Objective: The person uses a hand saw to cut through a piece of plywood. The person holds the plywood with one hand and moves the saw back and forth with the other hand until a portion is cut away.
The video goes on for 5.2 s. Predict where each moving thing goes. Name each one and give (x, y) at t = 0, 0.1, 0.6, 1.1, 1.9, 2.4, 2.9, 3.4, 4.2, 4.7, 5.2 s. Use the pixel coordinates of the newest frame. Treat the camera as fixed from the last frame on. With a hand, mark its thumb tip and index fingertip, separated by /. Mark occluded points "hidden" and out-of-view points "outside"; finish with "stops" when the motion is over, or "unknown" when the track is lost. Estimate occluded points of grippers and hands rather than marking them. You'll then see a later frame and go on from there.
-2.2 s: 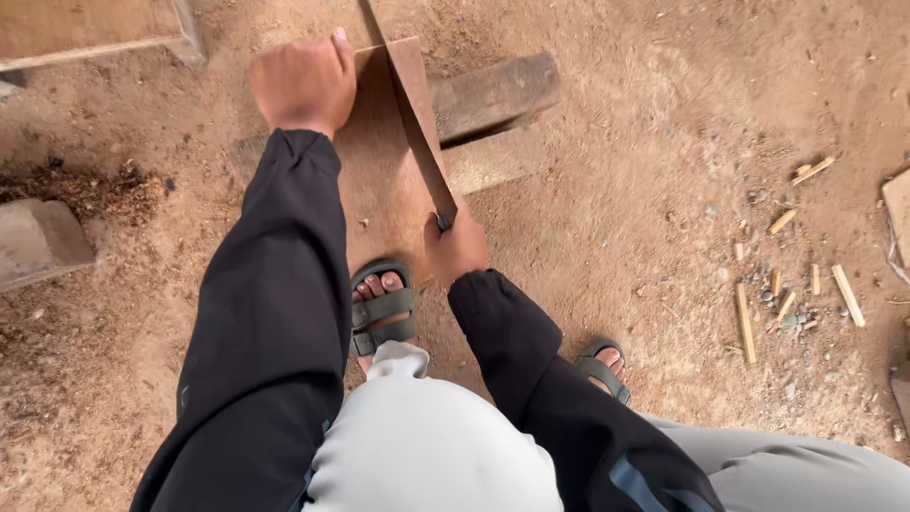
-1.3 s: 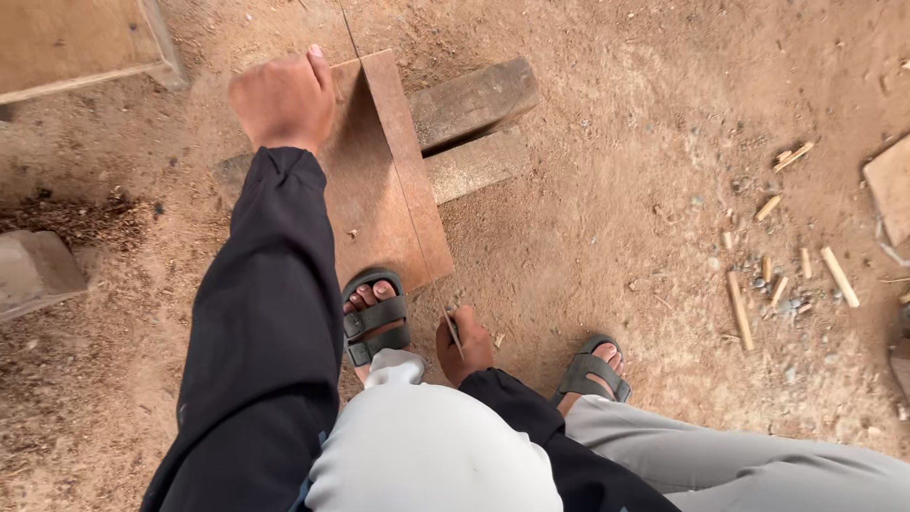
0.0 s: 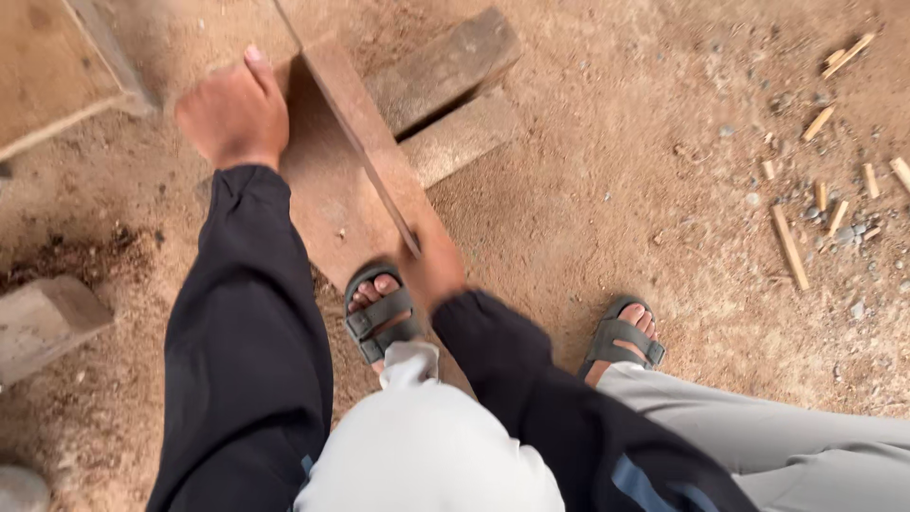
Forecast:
hand saw: (355, 146) (347, 137) (367, 141) (376, 175) (376, 149) (381, 171) (389, 213) (390, 199) (380, 205) (394, 204) (383, 192)
reddish plywood board: (341, 174) (340, 179) (331, 181) (323, 190) (319, 184) (317, 185) (312, 193) (317, 181) (313, 185) (319, 177) (308, 171)
left hand: (249, 56)/(256, 112) (244, 63)/(255, 114) (252, 56)/(259, 114) (241, 50)/(243, 106) (243, 57)/(248, 113) (235, 51)/(244, 106) (236, 59)/(243, 118) (230, 59)/(240, 113) (229, 56)/(241, 108) (236, 56)/(247, 113) (226, 48)/(236, 107)
right hand: (406, 237)/(410, 236) (401, 230)/(407, 228) (410, 231)/(420, 224) (422, 279)/(426, 274) (421, 248)/(431, 254) (423, 276)/(433, 276) (443, 331)/(450, 330) (429, 305)/(431, 300) (433, 311)/(437, 307) (441, 311)/(447, 313) (423, 293)/(426, 289)

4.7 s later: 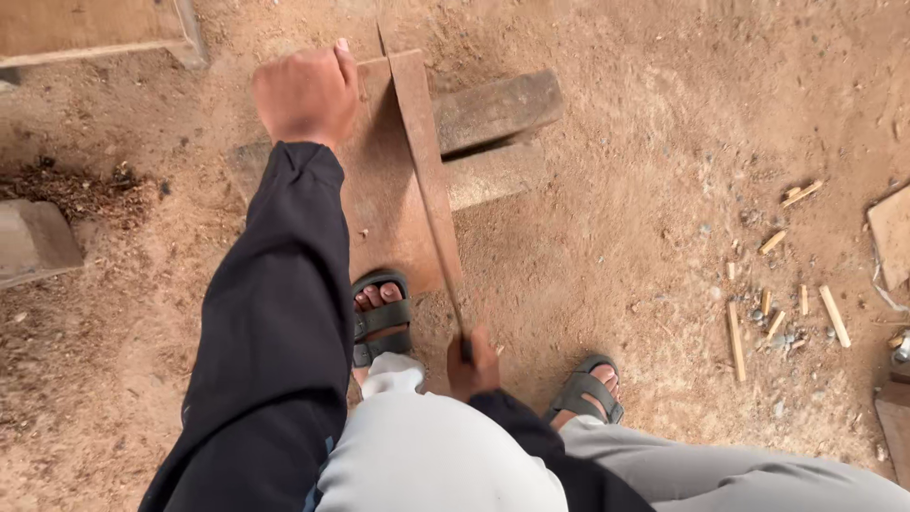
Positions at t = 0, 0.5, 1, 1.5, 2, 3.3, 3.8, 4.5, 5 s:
hand saw: (429, 213) (428, 200) (416, 191) (422, 171) (425, 203) (541, 101) outside (805, 85) (690, 61)
reddish plywood board: (378, 174) (370, 166) (371, 172) (381, 180) (376, 171) (419, 150) (508, 83) (416, 95) (418, 115)
left hand: (337, 46)/(328, 99) (331, 36)/(320, 91) (335, 36)/(325, 94) (336, 49)/(322, 101) (336, 42)/(321, 92) (412, 68)/(359, 37) (534, 10)/outside (400, 36)/outside (411, 40)/outside
right hand: (452, 324)/(456, 327) (444, 304)/(447, 300) (444, 306)/(450, 312) (443, 277)/(449, 280) (452, 316)/(456, 314) (570, 194)/(552, 161) outside/(878, 156) (777, 132)/(754, 118) (686, 74)/(670, 59)

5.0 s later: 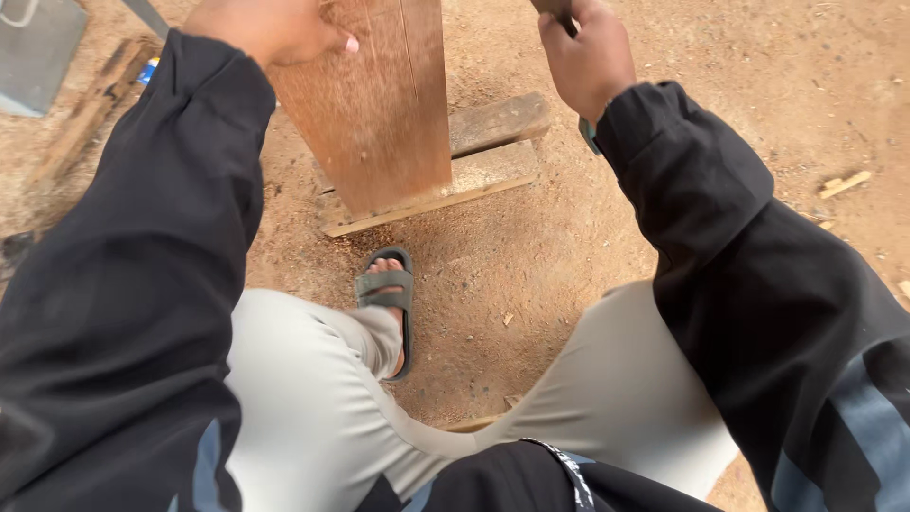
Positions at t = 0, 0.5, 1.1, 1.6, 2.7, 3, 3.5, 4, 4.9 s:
hand saw: (555, 9) (567, 56) (456, 144) (463, 158) (460, 177) (458, 190) (458, 182) (461, 201) (459, 189)
reddish plywood board: (377, 92) (411, 184) (416, 182) (413, 181) (417, 177) (417, 175) (419, 173) (419, 184) (418, 173)
left hand: (354, 38)/(331, 11) (389, 130)/(377, 114) (405, 127)/(389, 104) (402, 129)/(386, 107) (406, 123)/(390, 107) (404, 120)/(390, 101) (405, 121)/(390, 105) (405, 128)/(390, 119) (401, 118)/(385, 109)
right hand: (548, 16)/(546, 13) (552, 105)/(554, 134) (462, 205)/(466, 207) (462, 219)/(464, 230) (472, 258)/(477, 254) (472, 277)/(476, 274) (473, 277)/(477, 272) (478, 290)/(481, 288) (478, 278)/(484, 282)

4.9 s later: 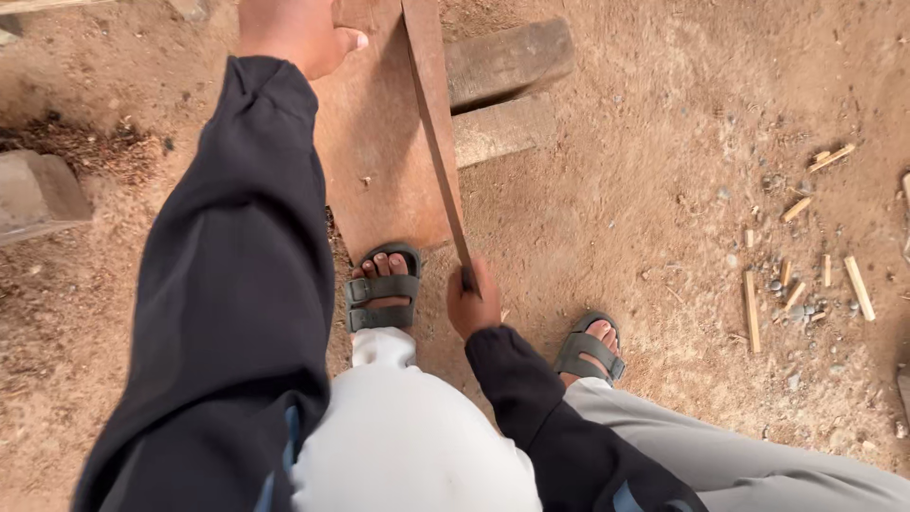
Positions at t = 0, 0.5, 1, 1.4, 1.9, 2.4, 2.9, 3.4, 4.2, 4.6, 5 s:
hand saw: (434, 149) (439, 140) (434, 133) (437, 151) (441, 135) (435, 109) (434, 119) (434, 134) (430, 120) (429, 116) (433, 123)
right hand: (456, 268)/(461, 272) (454, 249)/(455, 242) (450, 239)/(457, 228) (452, 262)/(458, 266) (452, 242)/(457, 236) (453, 229)/(462, 231) (451, 235)/(467, 233) (451, 245)/(464, 246) (448, 228)/(463, 221) (447, 227)/(460, 220) (453, 238)/(470, 222)

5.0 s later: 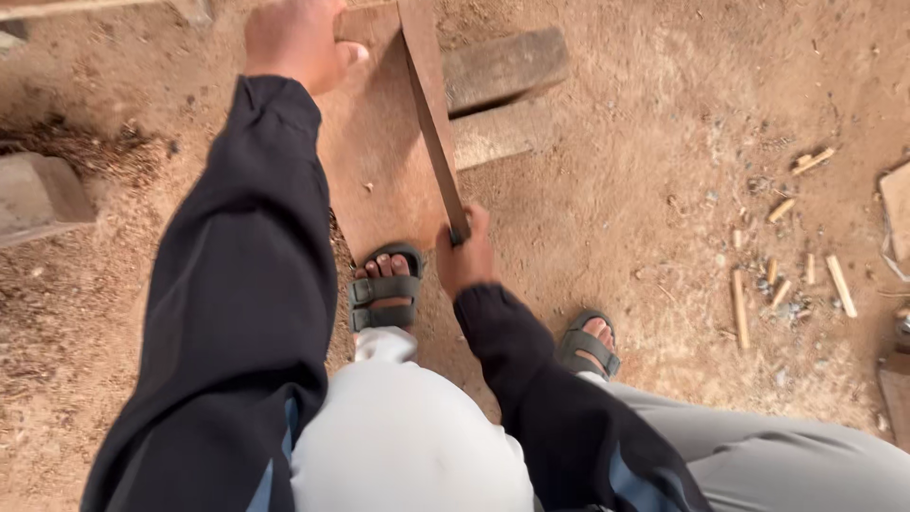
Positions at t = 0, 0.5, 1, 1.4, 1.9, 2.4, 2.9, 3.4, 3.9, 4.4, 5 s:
hand saw: (429, 128) (429, 132) (451, 152) (435, 122) (429, 98) (416, 63) (423, 62) (497, 48) (574, 14) outside outside
reddish plywood board: (384, 132) (382, 136) (395, 152) (393, 146) (389, 140) (386, 119) (370, 130) (393, 114) (413, 106) (447, 127) (458, 183)
left hand: (363, 53)/(335, 35) (363, 47)/(334, 26) (388, 63)/(365, 36) (383, 63)/(355, 35) (380, 59)/(348, 40) (353, 33)/outside (407, 265)/(390, 191) (393, 250)/(387, 193) (406, 242)/(399, 193) (405, 191)/(385, 197) (458, 135)/(453, 125)
right hand: (450, 239)/(466, 224) (449, 243)/(466, 221) (463, 254)/(474, 235) (454, 232)/(459, 225) (443, 203)/(460, 191) (438, 173)/(461, 157) (442, 147)/(458, 120) (504, 115)/(500, 109) (612, 20)/(614, 58) outside/(769, 42) outside

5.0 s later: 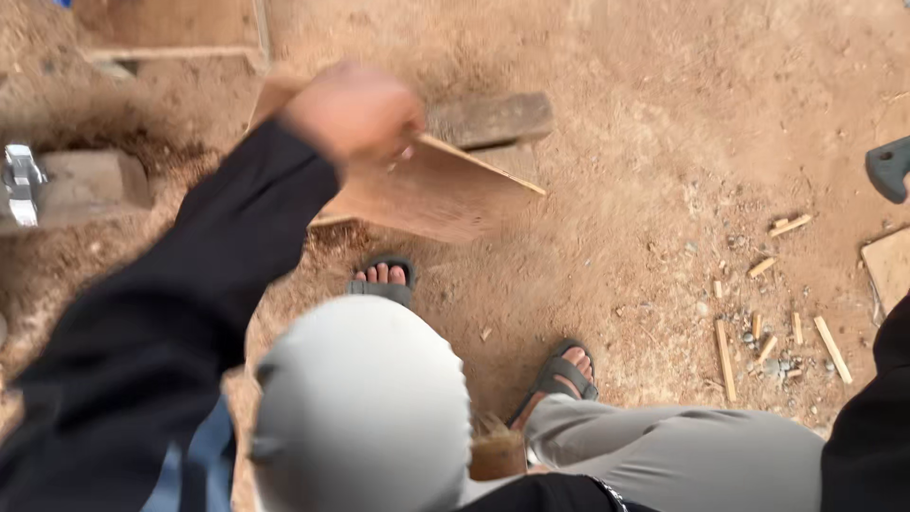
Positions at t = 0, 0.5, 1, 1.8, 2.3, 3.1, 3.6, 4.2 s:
hand saw: (890, 164) (795, 58) (663, 47) (617, 98) (436, 135) (426, 163) (423, 158) (420, 150)
reddish plywood board: (405, 178) (422, 114) (468, 193) (468, 193) (424, 201) (435, 202) stops
left hand: (406, 141)/(403, 135) (497, 140)/(480, 124) (430, 118)/(435, 97) (407, 128)/(397, 126) (376, 114)/(375, 108) (382, 117)/(375, 127) stops
right hand: (874, 34)/(844, 71) (828, 45)/(789, 77) (651, 40)/(648, 51) (601, 153)/(600, 186) (437, 203)/(443, 229) (423, 220)/(430, 238) (416, 215)/(422, 228) (415, 201)/(420, 215)

